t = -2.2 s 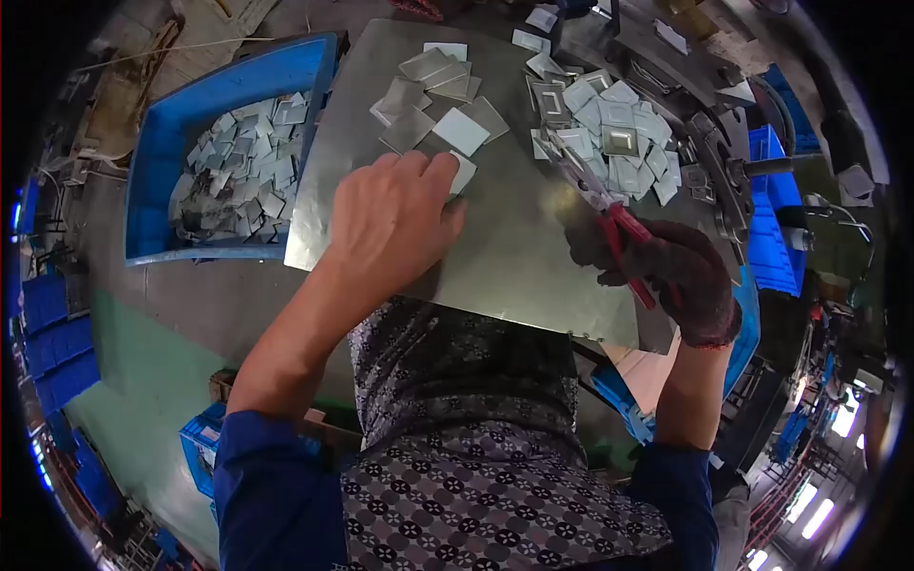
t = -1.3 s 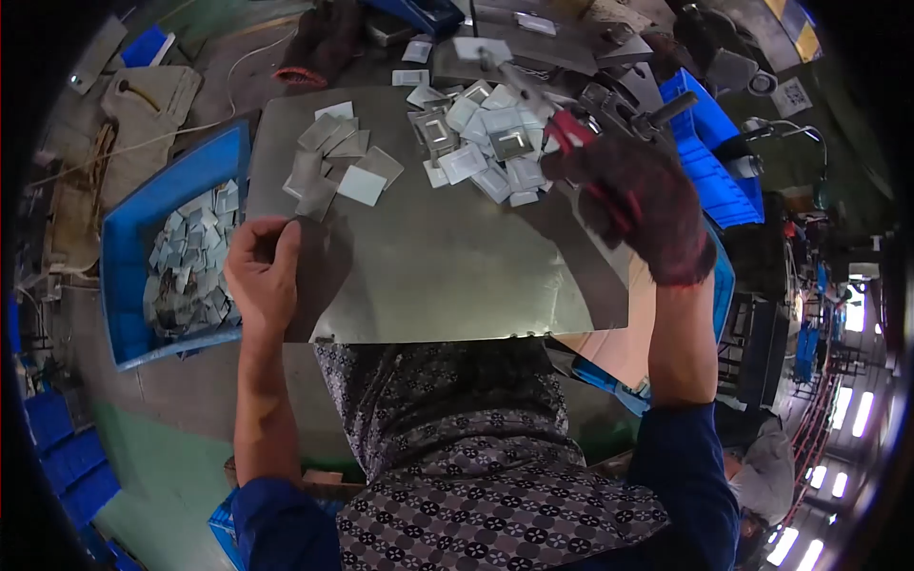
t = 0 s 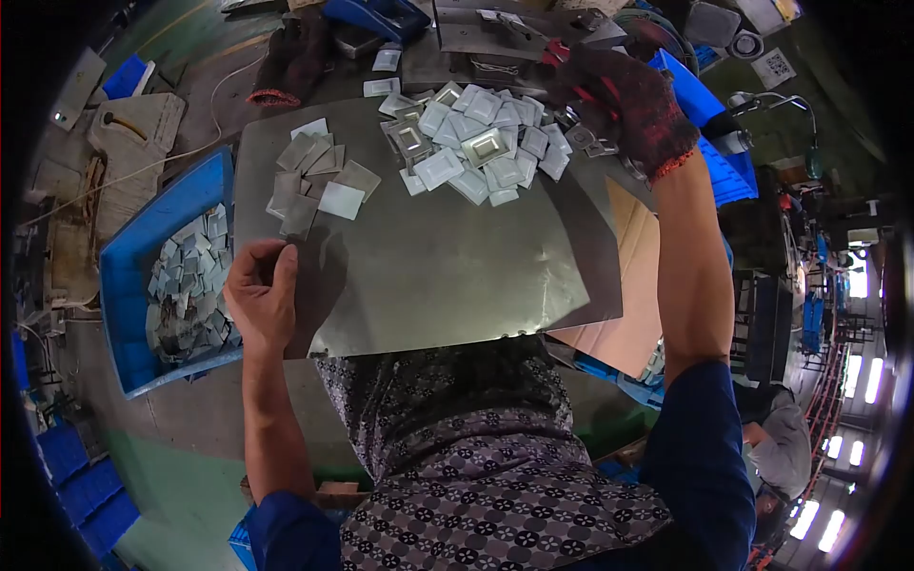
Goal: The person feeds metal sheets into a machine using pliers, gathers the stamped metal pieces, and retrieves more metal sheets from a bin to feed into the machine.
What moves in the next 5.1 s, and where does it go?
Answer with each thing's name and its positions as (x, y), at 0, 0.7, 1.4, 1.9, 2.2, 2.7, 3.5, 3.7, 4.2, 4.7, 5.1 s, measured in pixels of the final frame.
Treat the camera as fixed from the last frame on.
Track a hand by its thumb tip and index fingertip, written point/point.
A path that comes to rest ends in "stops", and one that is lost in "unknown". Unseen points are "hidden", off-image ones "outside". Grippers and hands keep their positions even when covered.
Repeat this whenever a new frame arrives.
red-handled pliers: (551, 50) (471, 239) (432, 287) (554, 65) (574, 93) (547, 45) (521, 165) (456, 224) (444, 257) (458, 233) (557, 54)
small metal sheet: (341, 200) (346, 201) (348, 227) (481, 16) (497, 51) (496, 8) (496, 18) (496, 18) (496, 18) (496, 18) hidden
small metal sheet: (299, 216) (299, 216) (299, 216) (299, 216) (299, 216) (299, 216) (297, 212) (296, 211) (306, 221) (365, 158) (506, 19)
left hand: (290, 250)/(282, 246) (334, 217)/(327, 187) (329, 217)/(317, 216) (284, 229)/(277, 226) (290, 230)/(280, 227) (292, 231)/(283, 228) (291, 230)/(270, 222) (299, 226)/(273, 204) (290, 244)/(280, 232) (308, 242)/(290, 221) (292, 239)/(282, 229)
right hand: (586, 98)/(570, 69) (524, 288)/(496, 270) (500, 326)/(465, 291) (592, 86)/(560, 92) (625, 115)/(601, 124) (571, 56)/(553, 80) (552, 211)/(534, 194) (490, 265)/(465, 250) (484, 278)/(459, 277) (502, 272)/(476, 271) (580, 86)/(564, 56)

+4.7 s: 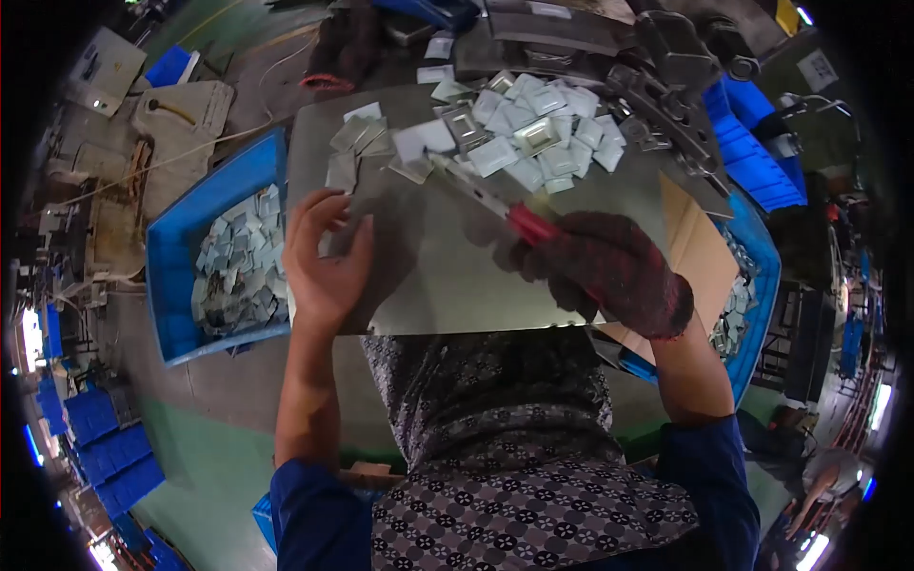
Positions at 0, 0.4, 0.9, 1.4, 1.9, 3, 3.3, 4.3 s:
red-handled pliers: (514, 216) (610, 43) (607, 41) (602, 110) (511, 227) (613, 39) (634, 90) (602, 48)
small metal sheet: (423, 138) (557, 7) (556, 1) (561, 4) hidden hidden hidden hidden
small metal sheet: (341, 171) (341, 171) (341, 171) (341, 171) (351, 177) (498, 67) (550, 41) (559, 3)
left hand: (362, 219)/(346, 198) (347, 217)/(337, 207) (345, 215)/(336, 206) (343, 214)/(336, 205) (349, 182)/(331, 171) (332, 205)/(326, 199) (333, 210)/(326, 204) unknown
right hand: (556, 256)/(530, 256) (633, 76)/(617, 45) (628, 74)/(612, 57) (650, 166)/(636, 144) (552, 254)/(532, 261) (649, 61)/(625, 71) (677, 101)/(657, 118) (624, 62)/(624, 103)

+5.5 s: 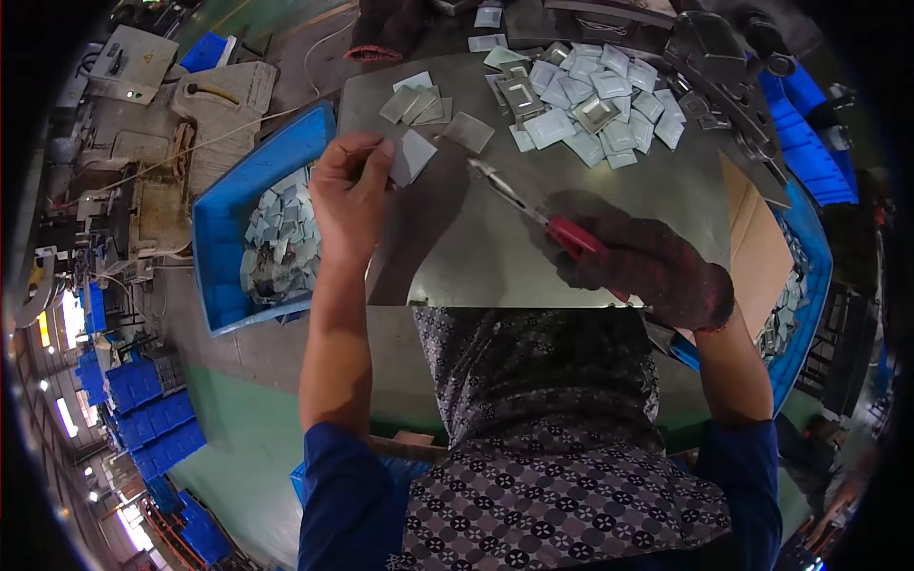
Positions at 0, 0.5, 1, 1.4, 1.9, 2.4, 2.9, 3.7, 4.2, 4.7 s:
red-handled pliers: (551, 224) (602, 138) (701, 54) (664, 11) (612, 160) (550, 233) (603, 139) (667, 11) (664, 14) (624, 176)
small metal sheet: (413, 154) (521, 57) (624, 21) outside outside outside outside hidden hidden hidden
small metal sheet: hidden (404, 161) (404, 161) (404, 161) (404, 161) (408, 160) (511, 63) outside outside outside
left hand: (384, 147)/(381, 141) (373, 162)/(369, 155) (386, 173)/(381, 165) (387, 174)/(382, 168) (398, 173)/(365, 143) (404, 161)/(399, 146) (395, 155)/(390, 144) (408, 170)/(401, 161) (412, 171)/(403, 161) (446, 159)/(445, 118)
right hand: (601, 257)/(570, 232) (641, 196)/(627, 190) (722, 75)/(699, 53) (700, 57)/(677, 28) (680, 213)/(652, 191) (632, 271)/(597, 238) (656, 190)/(629, 179) (693, 28)/(681, 45) (672, 22)/(667, 50) (663, 226)/(636, 213)

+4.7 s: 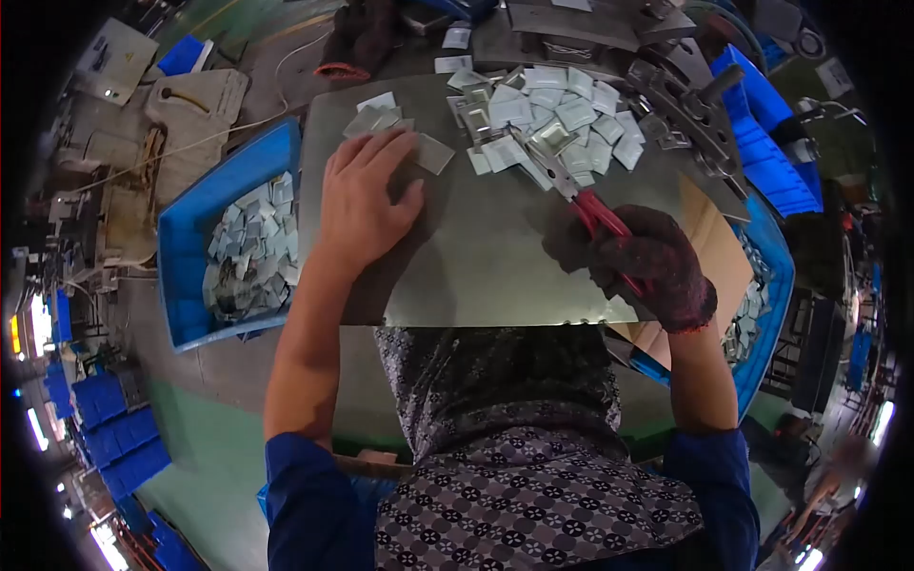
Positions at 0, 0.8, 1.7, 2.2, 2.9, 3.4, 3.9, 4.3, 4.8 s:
red-handled pliers: (578, 198) (527, 249) (649, 75) (635, 38) (526, 237) (500, 257) (611, 106) (658, 70) (665, 72)
small metal sheet: (431, 154) (403, 169) (575, 25) outside (572, 1) (572, 1) (572, 1) (572, 1) hidden
small metal sheet: (363, 123) (363, 123) (363, 123) (363, 123) (373, 160) (381, 186) (512, 33) (574, 20) (571, 28)
left hand: (407, 181)/(408, 139) (379, 176)/(375, 161) (367, 190)/(360, 181) (367, 190)/(358, 179) (398, 167)/(389, 141) (367, 166)/(366, 166) (346, 179)/(346, 179) (355, 186)/(349, 182) (357, 189)/(351, 184)
right hand: (616, 246)/(591, 234) (565, 285)/(537, 260) (686, 86)/(661, 96) (658, 51)/(646, 65) (577, 270)/(539, 261) (557, 291)/(520, 266) (640, 176)/(618, 146) (694, 79)/(674, 87) (690, 126)/(674, 105)

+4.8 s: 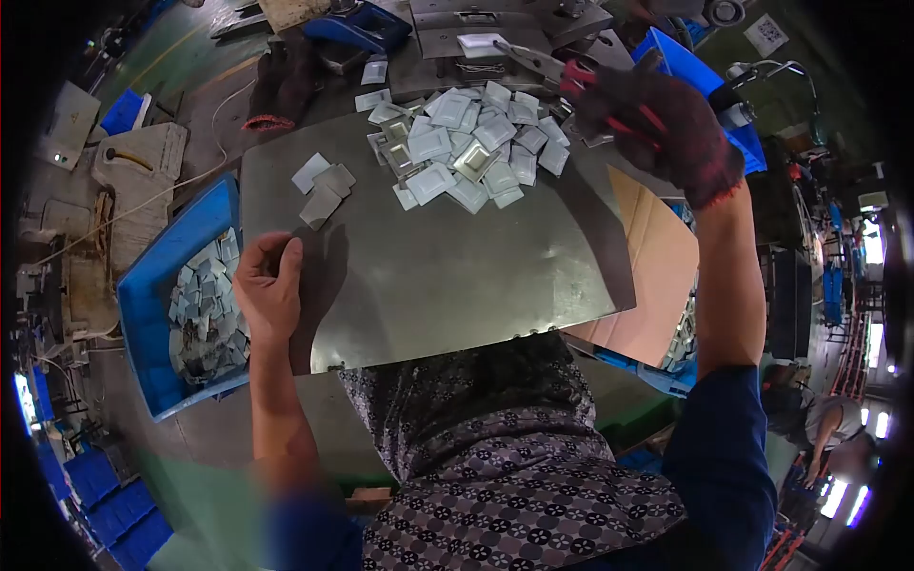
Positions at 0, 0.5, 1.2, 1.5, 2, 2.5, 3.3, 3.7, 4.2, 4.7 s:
red-handled pliers: (570, 76) (539, 48) (491, 215) (476, 237) (445, 260) (554, 57) (532, 40) (544, 130) (494, 215) (429, 262)
small metal sheet: (480, 46) (472, 16) (488, 18) (488, 18) (488, 18) (488, 18) hidden hidden hidden hidden
small metal sheet: (318, 208) (318, 208) (307, 210) (302, 210) (348, 229) (469, 11) (475, 14) (475, 16) (475, 16) hidden
small metal sheet: (334, 181) (334, 181) (334, 181) (334, 181) (334, 181) (334, 181) (334, 181) (334, 181) (339, 187) (325, 218)
left hand: (294, 242)/(288, 238) (295, 243)/(288, 236) (317, 232)/(308, 228) (287, 226)/(279, 217) (318, 235)/(311, 227) (298, 235)/(292, 230) (302, 240)/(294, 232) (310, 235)/(297, 220) (326, 198)/(320, 178) (308, 209)/(308, 198)
right hand: (603, 123)/(583, 107) (569, 73)/(553, 55) (516, 240)/(503, 224) (501, 258)/(488, 248) (486, 275)/(471, 270) (591, 94)/(567, 101) (550, 47)/(550, 79) (601, 176)/(582, 147) (552, 256)/(535, 253) (485, 289)/(451, 271)

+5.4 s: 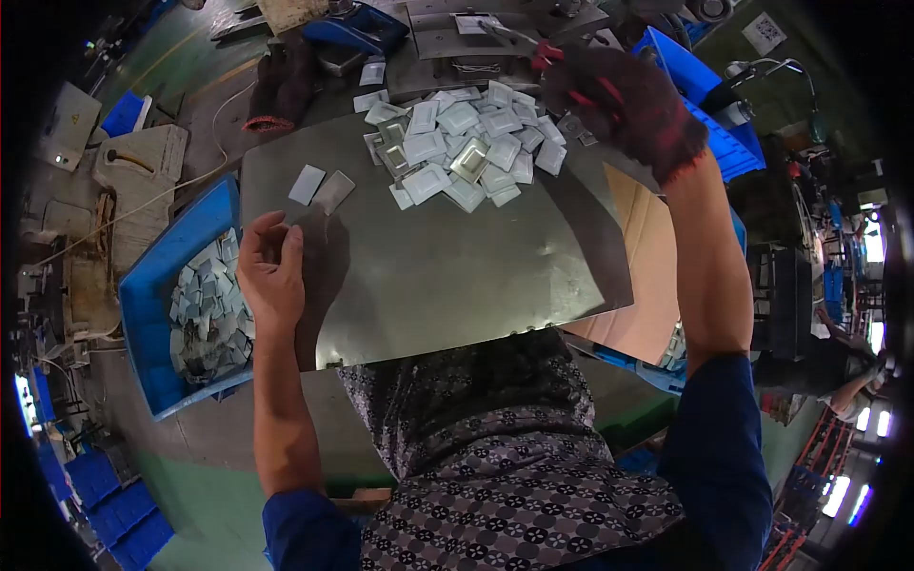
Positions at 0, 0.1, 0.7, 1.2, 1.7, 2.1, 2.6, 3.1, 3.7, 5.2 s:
red-handled pliers: (541, 51) (553, 87) (529, 48) (535, 104) (493, 213) (467, 235) (426, 272) (526, 39) (520, 44) (431, 235)
small metal sheet: (473, 24) (473, 57) (470, 18) (477, 17) (477, 17) (477, 17) (477, 17) (477, 17) hidden hidden
small metal sheet: (333, 191) (333, 191) (333, 191) (333, 191) (334, 204) (334, 215) (335, 229) (466, 13) (462, 14) hidden
small metal sheet: (306, 184) (306, 184) (306, 184) (306, 184) (306, 184) (306, 184) (306, 184) (306, 184) (306, 184) (349, 183)
left hand: (294, 230)/(283, 216) (294, 229)/(283, 214) (298, 228)/(286, 214) (305, 230)/(292, 213) (344, 216)/(337, 210) (343, 216)/(337, 208) (323, 216)/(317, 204) (302, 232)/(294, 225) (300, 232)/(293, 226) (289, 208)/(289, 203)
right hand: (582, 92)/(560, 75) (595, 107)/(570, 99) (556, 54)/(538, 76) (583, 142)/(567, 122) (480, 246)/(468, 238) (467, 263)/(456, 253) (479, 286)/(455, 282) (563, 53)/(540, 68) (550, 82)/(536, 58) (490, 250)/(470, 257)

